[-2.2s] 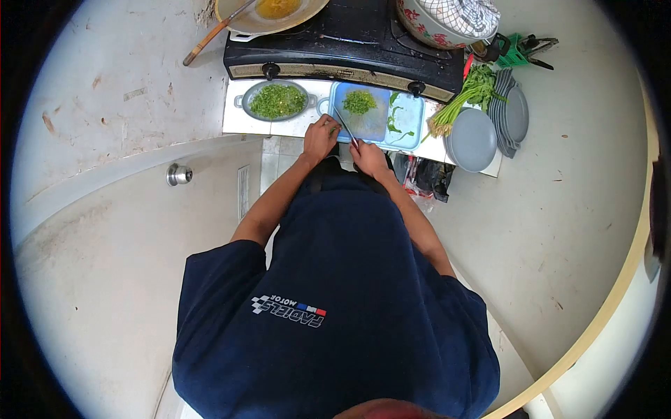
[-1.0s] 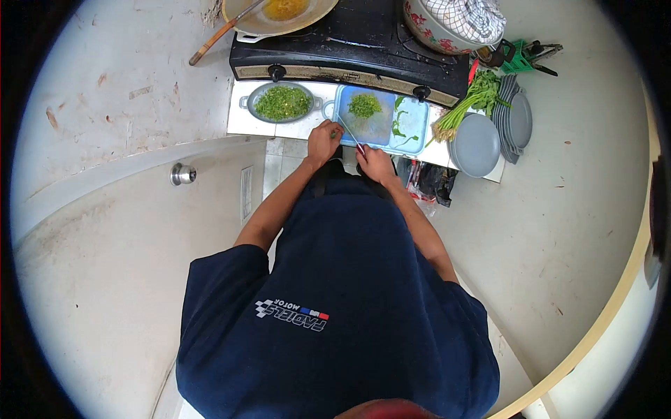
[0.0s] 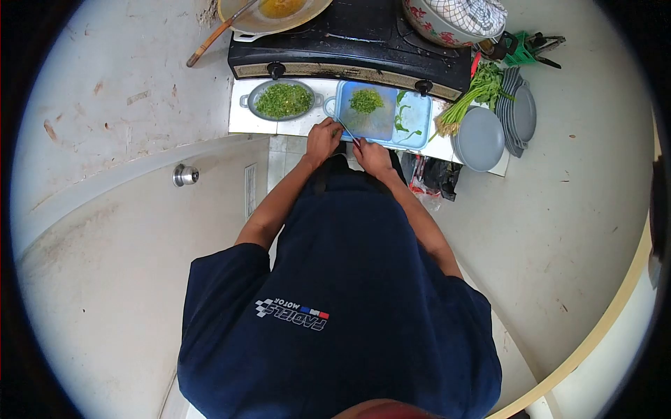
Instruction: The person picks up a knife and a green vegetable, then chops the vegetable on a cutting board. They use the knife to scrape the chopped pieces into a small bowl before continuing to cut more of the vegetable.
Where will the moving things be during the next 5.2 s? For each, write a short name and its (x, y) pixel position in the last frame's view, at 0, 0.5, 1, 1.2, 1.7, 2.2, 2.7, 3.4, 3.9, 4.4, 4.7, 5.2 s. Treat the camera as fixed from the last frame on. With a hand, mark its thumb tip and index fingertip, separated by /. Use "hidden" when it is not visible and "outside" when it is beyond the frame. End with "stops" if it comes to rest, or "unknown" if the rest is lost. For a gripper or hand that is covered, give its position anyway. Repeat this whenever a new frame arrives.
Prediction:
red-handled knife: (350, 133) (354, 135) (351, 135) (352, 134) (349, 134) (363, 125) stops
right hand: (354, 147)/(363, 147) (357, 149)/(364, 150) (354, 148)/(363, 148) (356, 149)/(365, 149) (353, 150)/(362, 147) (371, 142)/(377, 139) (369, 148)/(376, 149) (364, 146)/(372, 147) stops

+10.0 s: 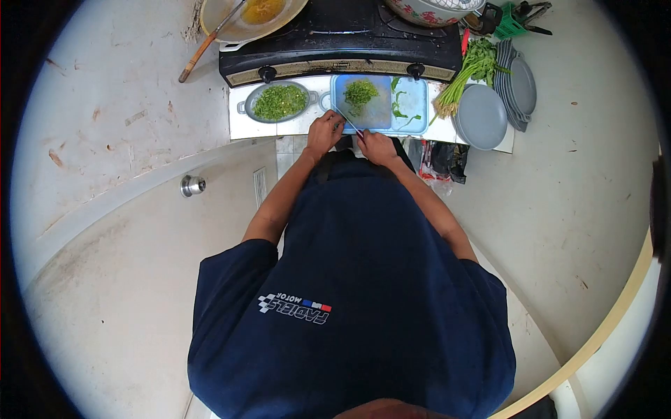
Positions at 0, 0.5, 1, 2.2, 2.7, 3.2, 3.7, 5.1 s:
red-handled knife: (352, 125) (354, 121) (347, 122) (353, 122) (353, 127) (365, 111) (359, 123) (356, 121)
right hand: (358, 141)/(366, 138) (361, 138)/(370, 137) (357, 138)/(366, 135) (360, 138)/(368, 136) (361, 140)/(368, 137) (375, 126)/(381, 124) (368, 140)/(375, 138) (363, 138)/(371, 136)

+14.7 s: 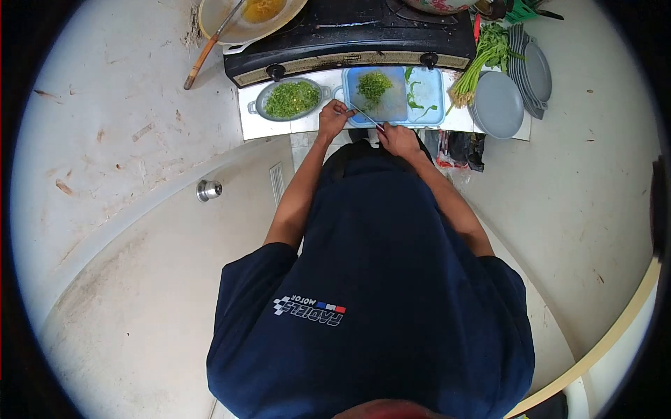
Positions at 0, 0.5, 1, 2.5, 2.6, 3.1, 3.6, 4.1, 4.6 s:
red-handled knife: (370, 118) (370, 120) (376, 121) (372, 124) (372, 123) (381, 115) (386, 118) (393, 111) (451, 122)
left hand: (356, 112)/(345, 112) (355, 112)/(345, 111) (355, 112)/(345, 112) (353, 115)/(345, 113) (354, 114)/(345, 113) (350, 111)/(344, 105) (363, 110)/(367, 96) (362, 102)/(364, 89) (405, 88)/(415, 80)
right hand: (379, 135)/(387, 131) (379, 136)/(387, 132) (384, 139)/(391, 133) (379, 138)/(387, 133) (381, 138)/(389, 133) (385, 128)/(397, 129) (391, 129)/(402, 130) (404, 128)/(414, 129) (449, 131)/(453, 138)

